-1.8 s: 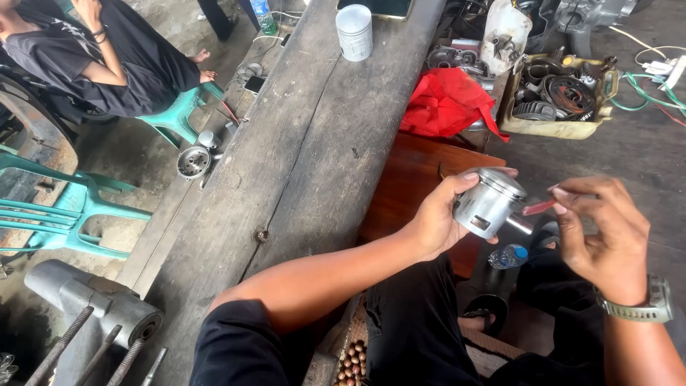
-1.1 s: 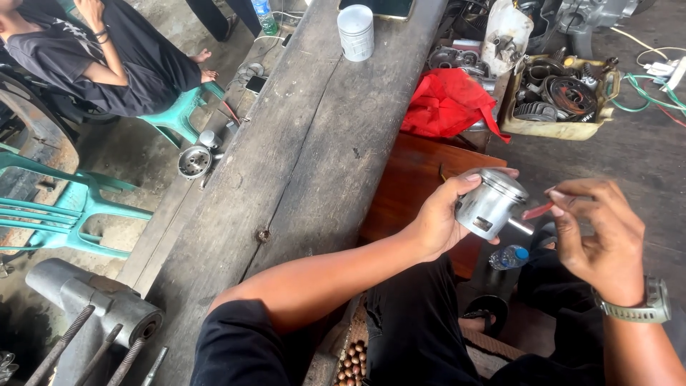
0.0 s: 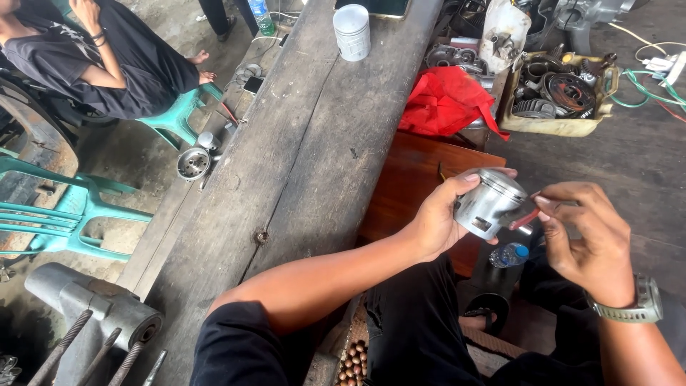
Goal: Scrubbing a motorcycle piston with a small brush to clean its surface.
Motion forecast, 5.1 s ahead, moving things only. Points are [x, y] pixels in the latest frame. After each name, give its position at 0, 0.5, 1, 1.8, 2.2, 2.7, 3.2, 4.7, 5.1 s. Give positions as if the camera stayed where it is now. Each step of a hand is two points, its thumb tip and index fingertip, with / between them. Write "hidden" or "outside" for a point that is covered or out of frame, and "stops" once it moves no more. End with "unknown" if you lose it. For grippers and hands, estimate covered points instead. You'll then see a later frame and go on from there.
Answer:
small red toothbrush: [537, 212] [550, 200] [542, 210] [536, 214] [540, 214] [553, 201] [547, 210] [540, 212] [540, 213]
right hand: [542, 219]/[546, 216] [553, 202]/[561, 203] [546, 213]/[552, 214] [540, 218]/[544, 213] [544, 218]/[549, 214] [552, 204]/[561, 203] [550, 214]/[554, 211] [542, 218]/[549, 215] [543, 218]/[546, 213]

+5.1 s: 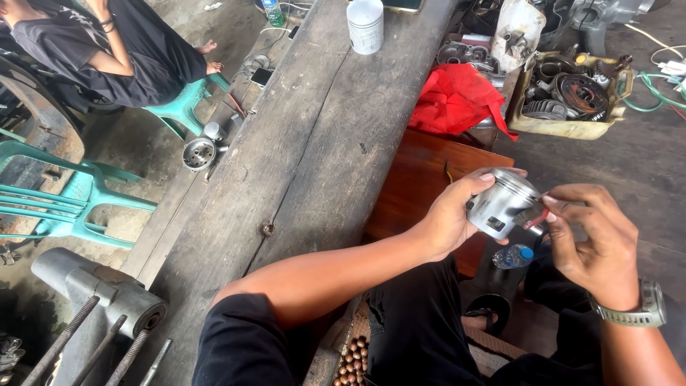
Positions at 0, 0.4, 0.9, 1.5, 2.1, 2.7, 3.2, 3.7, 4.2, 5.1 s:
small red toothbrush: [547, 212] [546, 211] [558, 200] [550, 209] [556, 201] [557, 203] [556, 202] [548, 209] [554, 205] [554, 203]
right hand: [549, 217]/[553, 212] [550, 217]/[554, 212] [560, 206]/[565, 201] [549, 212]/[555, 208] [558, 206]/[563, 201] [559, 205]/[564, 203] [557, 206]/[562, 202] [551, 213]/[554, 206] [556, 207]/[560, 204] [553, 206]/[560, 202]

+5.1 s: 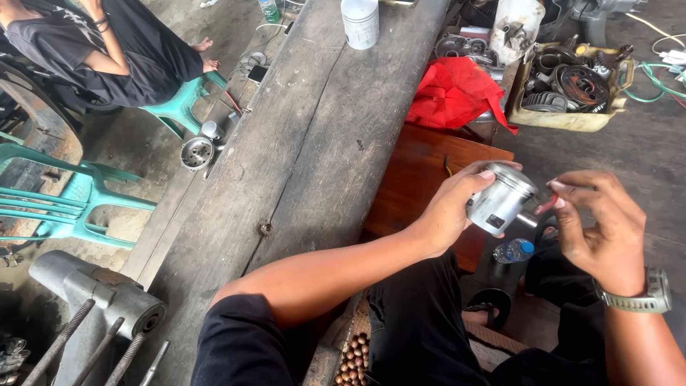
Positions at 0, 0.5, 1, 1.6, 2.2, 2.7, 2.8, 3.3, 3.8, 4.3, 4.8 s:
small red toothbrush: [555, 198] [545, 206] [550, 191] [545, 192] [545, 202] [553, 198] [541, 206] [552, 199] [547, 207] [553, 198] [545, 209]
left hand: [487, 176]/[516, 166] [487, 181]/[513, 171] [481, 179]/[502, 168] [479, 179]/[501, 164] [483, 180]/[506, 162] [483, 182]/[505, 163] [483, 181]/[505, 162] [489, 186]/[512, 162] [488, 185]/[513, 164] [481, 181]/[510, 161] [487, 187]/[513, 166]
right hand: [554, 201]/[561, 197] [546, 210]/[550, 203] [557, 194]/[559, 187] [552, 198]/[548, 190] [550, 207]/[543, 201] [560, 203]/[553, 195] [546, 213]/[539, 205] [555, 205]/[552, 195] [549, 213]/[547, 203] [555, 204]/[556, 196] [548, 215]/[545, 207]

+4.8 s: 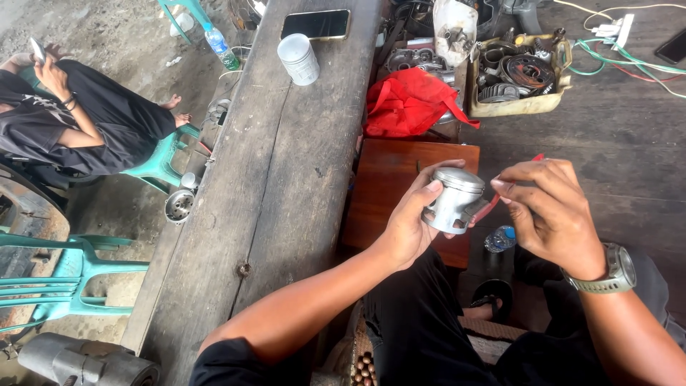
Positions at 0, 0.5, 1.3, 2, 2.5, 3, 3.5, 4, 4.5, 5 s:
right hand: [503, 202]/[498, 195] [513, 192]/[508, 184] [502, 203]/[496, 196] [500, 207]/[494, 201] [504, 195]/[501, 190] [501, 208]/[498, 206] [508, 193]/[503, 188] [502, 202]/[498, 199] [510, 193]/[506, 187] [500, 203]/[498, 199]

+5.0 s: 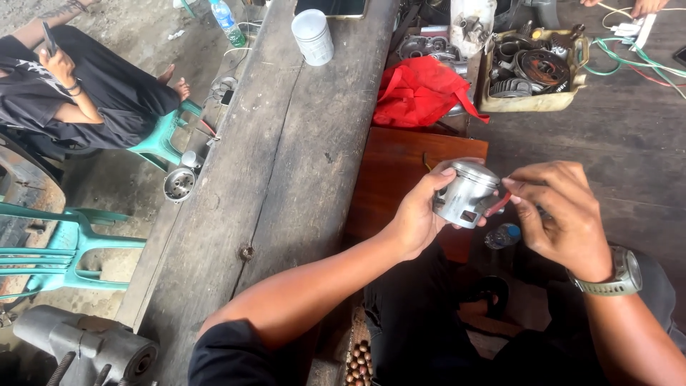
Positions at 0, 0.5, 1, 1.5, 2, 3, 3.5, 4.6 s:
small red toothbrush: [509, 196] [517, 184] [506, 196] [513, 184] [504, 194] [511, 190] [512, 192] [518, 187]
left hand: [447, 174]/[479, 162] [444, 171]/[478, 162] [460, 177]/[478, 165] [458, 174]/[476, 165] [458, 176]/[477, 167] [461, 174]/[479, 164] [457, 175]/[478, 162] [456, 171]/[479, 162]
right hand: [512, 200]/[511, 195] [517, 188]/[519, 183] [511, 202]/[505, 193] [518, 189]/[512, 181] [509, 199]/[506, 195] [515, 196]/[509, 188] [517, 199]/[512, 190] [525, 194]/[516, 184]

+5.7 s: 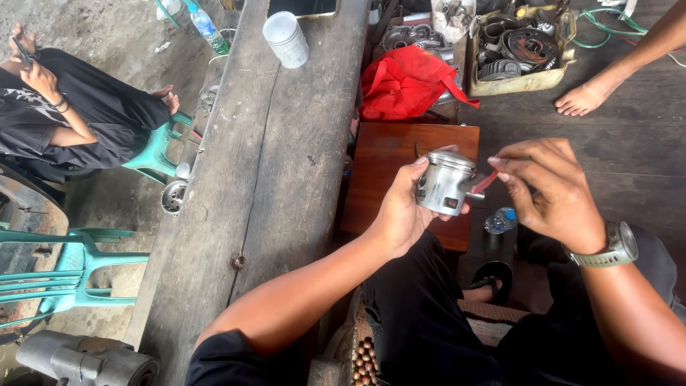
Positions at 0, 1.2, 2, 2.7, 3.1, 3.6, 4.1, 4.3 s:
silver motorcycle piston with protruding pin: [445, 183] [455, 190] [424, 170] [419, 163] [428, 170] [432, 174] [436, 177] [437, 178]
small red toothbrush: [496, 174] [502, 178] [487, 143] [477, 131] [474, 155] [477, 168] [479, 172] [479, 174]
left hand: [420, 161]/[458, 150] [435, 168]/[463, 158] [398, 154]/[426, 142] [393, 149]/[426, 143] [403, 155]/[433, 143] [408, 156]/[439, 140] [414, 158]/[444, 148] [414, 159]/[445, 146]
right hand: [503, 177]/[494, 171] [507, 182]/[503, 178] [493, 161]/[506, 102] [488, 148]/[482, 124] [485, 167]/[474, 152] [492, 180]/[478, 164] [487, 184]/[479, 171] [487, 186]/[478, 172]

